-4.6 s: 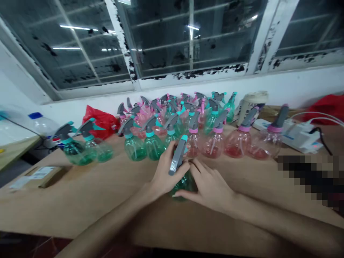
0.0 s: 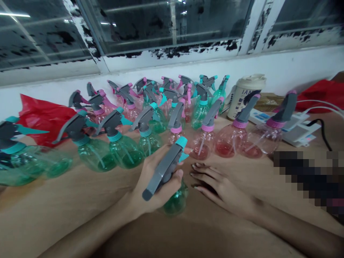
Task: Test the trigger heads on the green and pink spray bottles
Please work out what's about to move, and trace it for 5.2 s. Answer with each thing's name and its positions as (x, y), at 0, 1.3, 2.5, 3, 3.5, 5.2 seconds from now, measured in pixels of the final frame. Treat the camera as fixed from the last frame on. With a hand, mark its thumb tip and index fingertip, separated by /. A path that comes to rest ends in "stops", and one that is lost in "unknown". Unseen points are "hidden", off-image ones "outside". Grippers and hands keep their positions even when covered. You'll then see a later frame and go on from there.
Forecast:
left hand: (180, 170)/(189, 159) (179, 174)/(186, 167) (178, 173)/(184, 168) (179, 174)/(187, 165) (179, 176)/(176, 181) (176, 178)/(180, 176)

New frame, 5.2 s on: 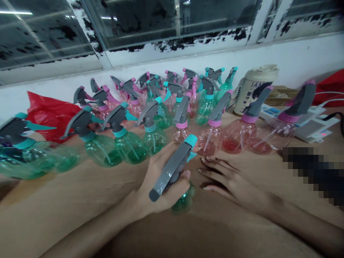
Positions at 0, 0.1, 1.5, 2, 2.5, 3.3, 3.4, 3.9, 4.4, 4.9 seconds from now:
green spray bottle with grey trigger head: (178, 182) (179, 182) (179, 182) (179, 182) (179, 182) (178, 197) (172, 204) (40, 206) (57, 165) (73, 156)
left hand: (183, 173)/(187, 171) (184, 173)/(190, 169) (187, 170)/(191, 166) (190, 168)/(193, 166) (200, 176)/(191, 146) (188, 189)/(177, 174) (182, 190)/(173, 182) (29, 200)/(37, 184) (49, 152)/(50, 148) (70, 148)/(68, 143)
right hand: (208, 188)/(200, 172) (208, 188)/(200, 172) (208, 187)/(200, 172) (208, 187)/(200, 173) (208, 187)/(200, 173) (211, 214)/(202, 210) (204, 213)/(197, 211) (145, 216)/(142, 209) (117, 195)/(117, 189) (87, 170)/(97, 158)

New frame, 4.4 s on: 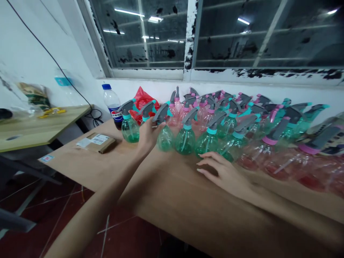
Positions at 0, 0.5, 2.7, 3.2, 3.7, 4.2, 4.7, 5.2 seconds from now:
green spray bottle with grey trigger head: (164, 133) (168, 132) (172, 126) stops
green spray bottle with grey trigger head: (186, 136) (186, 136) (244, 173) (301, 191) (300, 190) (286, 183) stops
left hand: (165, 123)/(163, 121) (169, 125)/(166, 121) (259, 169)/(240, 158) (337, 196)/(304, 171) outside (341, 180)/(337, 161) (318, 171)/(309, 168) (314, 168)/(310, 165)
right hand: (203, 170)/(199, 166) (190, 143)/(192, 138) (334, 242)/(318, 225) (319, 226)/(300, 173) (301, 225)/(289, 172) (279, 216)/(279, 167) (294, 216)/(282, 176) (290, 200)/(278, 185)

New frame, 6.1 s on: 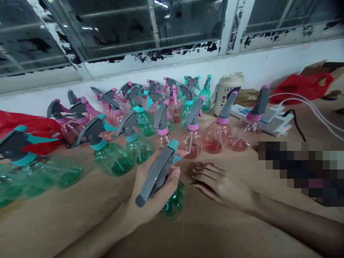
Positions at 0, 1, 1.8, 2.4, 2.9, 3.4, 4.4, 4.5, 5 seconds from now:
right hand: (198, 187)/(192, 178) (199, 187)/(191, 181) (200, 188)/(191, 182) (202, 190)/(192, 183) (202, 192)/(191, 181) (201, 197)/(191, 178) stops

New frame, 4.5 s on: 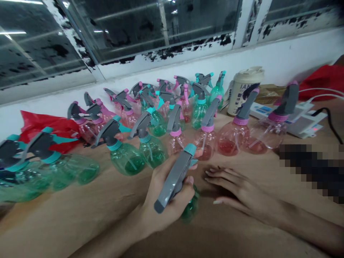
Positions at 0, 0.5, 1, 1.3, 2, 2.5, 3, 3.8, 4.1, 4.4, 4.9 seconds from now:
green spray bottle with grey trigger head: (183, 191) (183, 192) (183, 190) (183, 191) (183, 193) (182, 193) (185, 192) (181, 215) (160, 237) (109, 237) (87, 189)
left hand: (191, 180)/(198, 158) (189, 178)/(199, 172) (187, 176)/(197, 170) (184, 179)/(191, 174) (186, 182)/(199, 173) (186, 181)/(198, 176) (205, 187)/(197, 150) (188, 216)/(185, 188) (164, 239)/(163, 211) (107, 243)/(110, 215) (82, 187)/(84, 182)
right hand: (216, 201)/(206, 181) (217, 202)/(206, 181) (216, 201)/(206, 182) (216, 201)/(205, 182) (217, 203)/(205, 181) (217, 202)/(205, 182) (217, 202)/(206, 182) (212, 202)/(204, 181) (203, 202)/(196, 180) (172, 197)/(172, 184) (120, 166)/(128, 144)

